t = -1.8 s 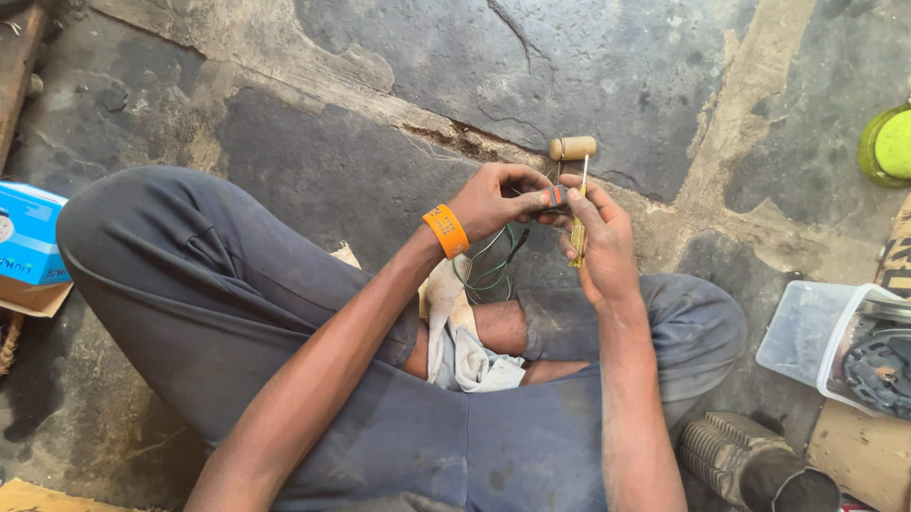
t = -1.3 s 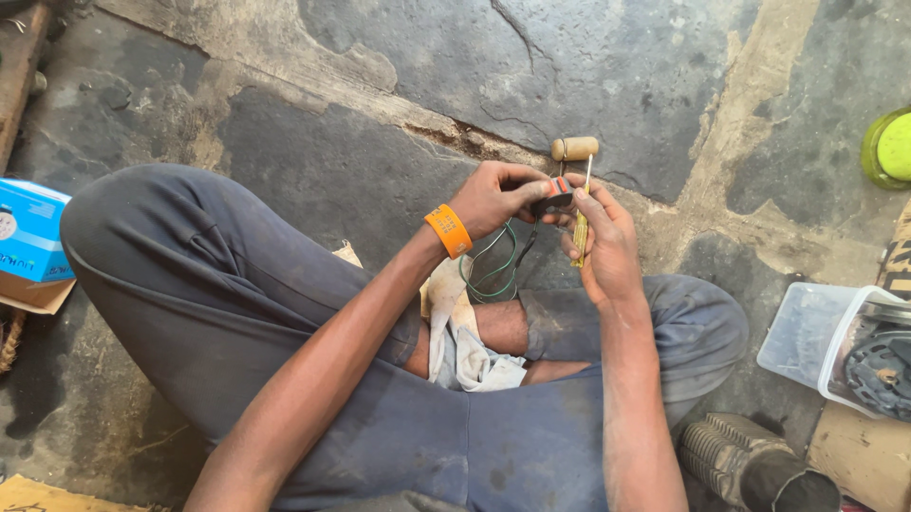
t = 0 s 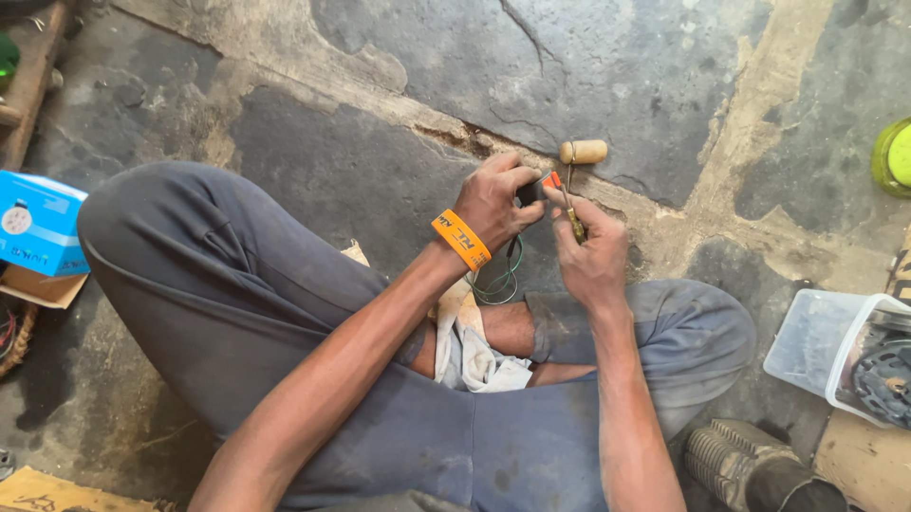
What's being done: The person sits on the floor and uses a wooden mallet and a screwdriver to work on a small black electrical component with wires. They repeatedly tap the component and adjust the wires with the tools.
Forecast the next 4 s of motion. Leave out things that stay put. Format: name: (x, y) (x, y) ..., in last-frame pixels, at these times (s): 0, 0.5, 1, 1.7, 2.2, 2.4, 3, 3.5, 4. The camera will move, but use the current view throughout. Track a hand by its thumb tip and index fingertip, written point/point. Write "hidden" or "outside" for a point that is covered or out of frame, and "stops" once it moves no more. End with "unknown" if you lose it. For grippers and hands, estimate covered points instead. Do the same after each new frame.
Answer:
black switch with orange button and wires: (539, 188) (544, 189) (541, 188) (549, 185) (543, 182) (540, 180) (517, 180) (524, 175) (521, 174)
yellow screwdriver: (572, 216) (585, 213) (585, 215) (588, 211) (586, 200) (600, 206) (563, 199) (580, 208) (579, 210)
left hand: (542, 200)/(536, 179) (550, 203)/(540, 182) (546, 199)/(535, 184) (555, 202)/(537, 182) (544, 180)/(540, 168) (532, 168)/(532, 173) (505, 163)/(519, 179) stops
right hand: (559, 210)/(552, 183) (568, 206)/(564, 177) (567, 208)/(559, 184) (565, 207)/(564, 176) (566, 204)/(575, 177) (585, 207)/(591, 177) (576, 210)/(572, 194) (576, 211)/(581, 198) (575, 213)/(581, 200)

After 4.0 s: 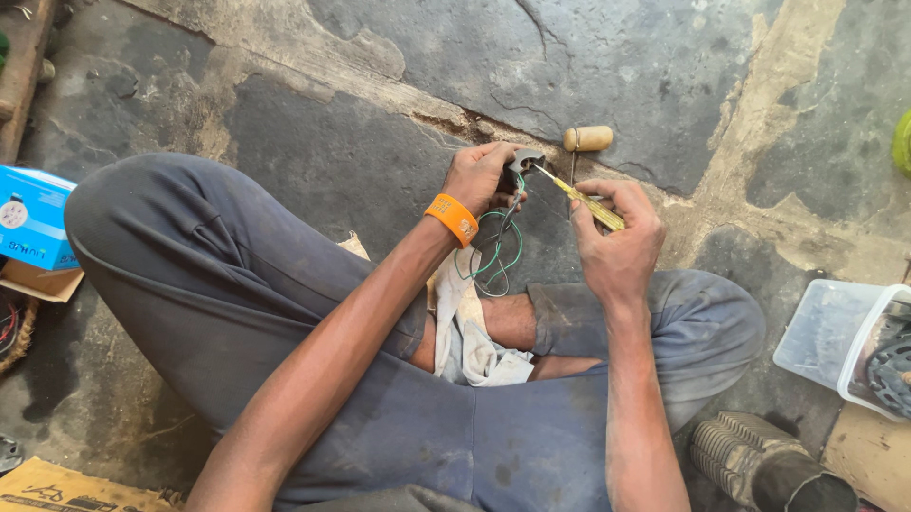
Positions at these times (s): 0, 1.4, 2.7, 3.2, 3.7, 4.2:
black switch with orange button and wires: (522, 162) (505, 173) (503, 163) stops
yellow screwdriver: (581, 199) (537, 212) (549, 214) (547, 218) (547, 219) (526, 218)
left hand: (512, 150)/(531, 156) (507, 150)/(517, 175) (497, 116)/(522, 142) (500, 117)/(524, 142) (501, 118)/(525, 140) (499, 114)/(515, 147)
right hand: (577, 202)/(583, 188) (532, 214)/(541, 199) (539, 216)/(547, 198) (537, 221)/(546, 198) (535, 221)/(546, 198) (519, 218)/(529, 201)

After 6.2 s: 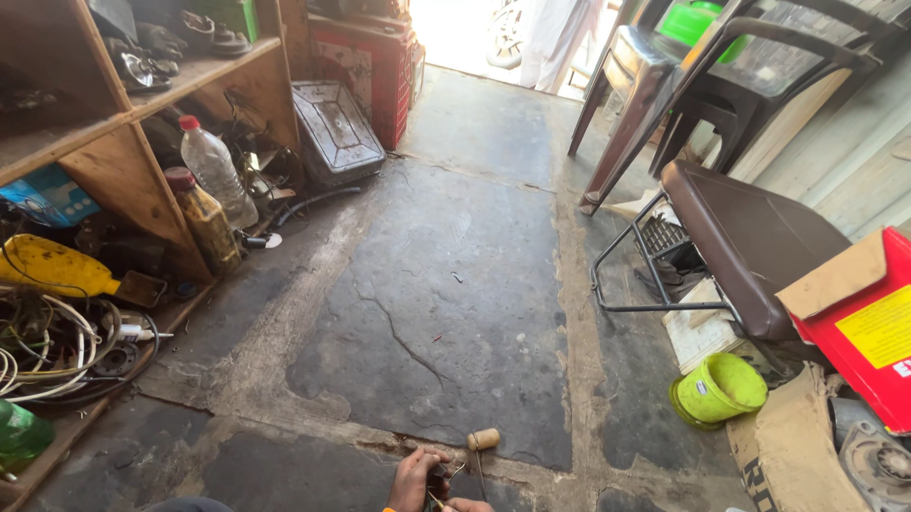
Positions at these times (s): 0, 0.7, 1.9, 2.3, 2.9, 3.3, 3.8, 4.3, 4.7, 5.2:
black switch with orange button and wires: (438, 479) (438, 487) hidden hidden (435, 488) (430, 483) (438, 476) (459, 489) stops
yellow screwdriver: (438, 502) (439, 510) hidden hidden outside (440, 509) (459, 497) (487, 506) stops
left hand: (434, 450)/(447, 454) (439, 460)/(448, 462) (448, 452)/(443, 443) (448, 453)/(440, 459) (431, 465)/(444, 465) (425, 462)/(439, 460) (439, 463)/(437, 456) (454, 500)/(454, 489) (459, 509)/(462, 490) (456, 491)/(455, 485)

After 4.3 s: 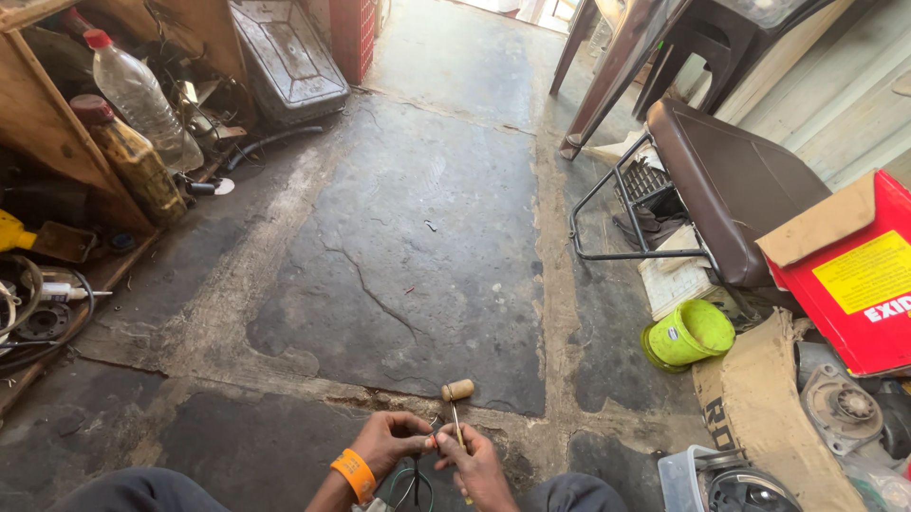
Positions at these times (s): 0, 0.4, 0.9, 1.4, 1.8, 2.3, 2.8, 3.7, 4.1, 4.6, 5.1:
black switch with orange button and wires: (433, 432) (431, 435) (431, 434) (433, 435) (435, 432) (439, 438) (442, 444) (418, 409) (407, 418) (408, 401) (415, 400)
yellow screwdriver: (461, 448) (460, 446) (464, 446) (468, 446) (471, 444) (471, 443) (470, 457) (454, 471) stops
left hand: (428, 443)/(428, 433) (433, 452)/(436, 434) (430, 435)/(429, 429) (435, 442)/(432, 430) (437, 442)/(438, 425) (438, 443)/(436, 423) (442, 446)/(443, 433) (406, 398)/(419, 410) (403, 398)/(407, 407) (394, 395)/(409, 395) (398, 395)/(421, 391)
right hand: (443, 435)/(439, 438) (441, 438)/(432, 438) (444, 438)/(437, 428) (444, 439)/(439, 427) (448, 438)/(443, 426) (451, 438)/(449, 423) (456, 441)/(449, 428) (442, 447)/(428, 445) (440, 451)/(428, 454) (430, 464)/(428, 462) (424, 474)/(430, 472)

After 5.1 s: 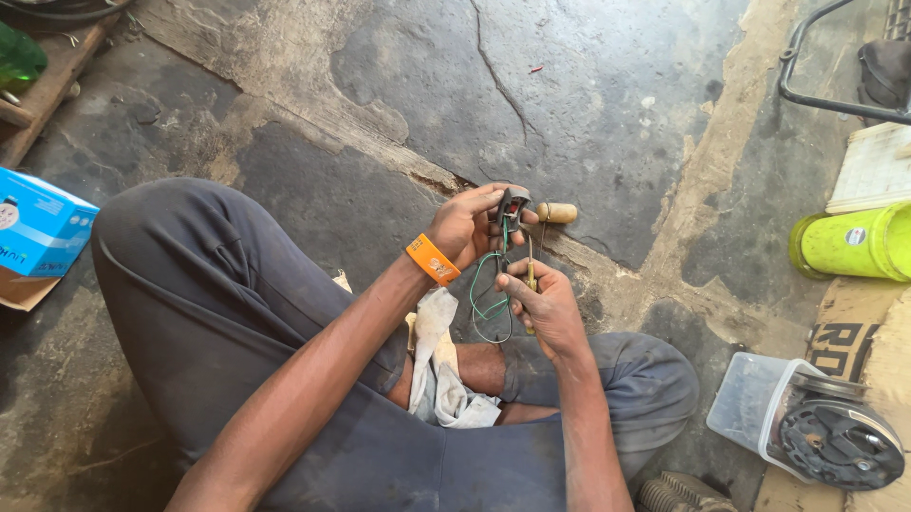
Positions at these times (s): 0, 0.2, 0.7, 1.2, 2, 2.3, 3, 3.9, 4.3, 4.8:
black switch with orange button and wires: (512, 202) (513, 202) (512, 202) (517, 204) (510, 203) (532, 231) (504, 183) (518, 163) (487, 163) (471, 171)
yellow screwdriver: (531, 284) (531, 285) (532, 282) (529, 286) (528, 283) (554, 280) (555, 257) (571, 252) stops
left hand: (496, 190)/(523, 194) (496, 189)/(527, 195) (516, 224)/(524, 192) (517, 223)/(523, 223) (511, 220)/(516, 223) (512, 228)/(529, 207) (497, 207)/(502, 206) (511, 214)/(504, 175) (487, 186)/(452, 157) (501, 180)/(518, 191)
right hand: (501, 278)/(506, 278) (502, 277)/(508, 279) (503, 277)/(512, 282) (510, 271)/(505, 275) (516, 266)/(503, 268) (563, 248)/(538, 244) (565, 253)/(587, 236) (511, 265)/(496, 268) (520, 262)/(513, 279) (540, 251)/(528, 263)

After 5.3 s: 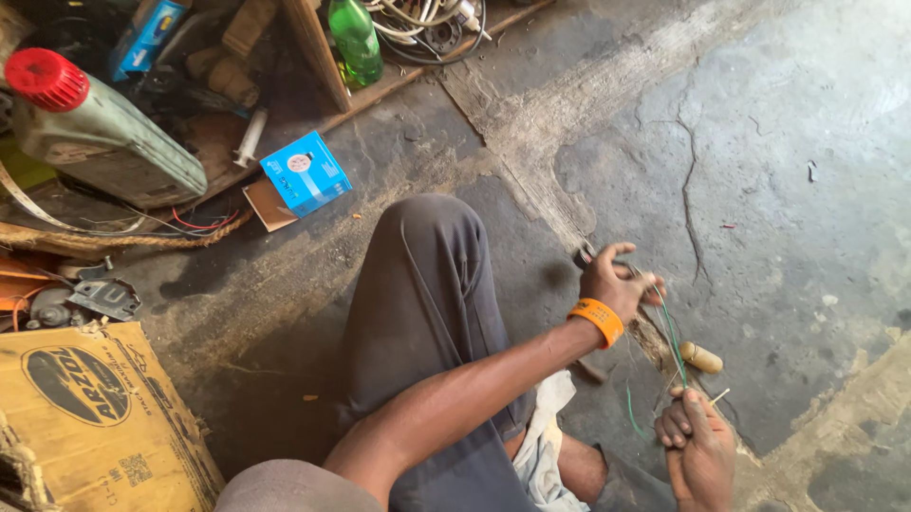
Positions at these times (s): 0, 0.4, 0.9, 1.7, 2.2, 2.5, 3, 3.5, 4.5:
black switch with orange button and wires: (585, 257) (587, 246) (586, 238) (587, 236) (586, 235) (587, 237) (590, 236) (587, 237) (607, 238)
left hand: (649, 276)/(634, 248) (650, 322)/(648, 298) (654, 369)/(660, 371) (650, 379)/(645, 375) (647, 393)/(648, 379) (666, 391)/(654, 387) (642, 393)/(639, 387) (647, 397)/(638, 387) (626, 395)/(624, 396)
right hand: (695, 395)/(676, 398) (707, 406)/(688, 404) (689, 404)/(679, 399) (661, 401)/(658, 395) (653, 403)/(654, 400) (666, 398)/(649, 402) (654, 404)/(649, 400) (655, 402)/(641, 404) (648, 407)/(645, 408)

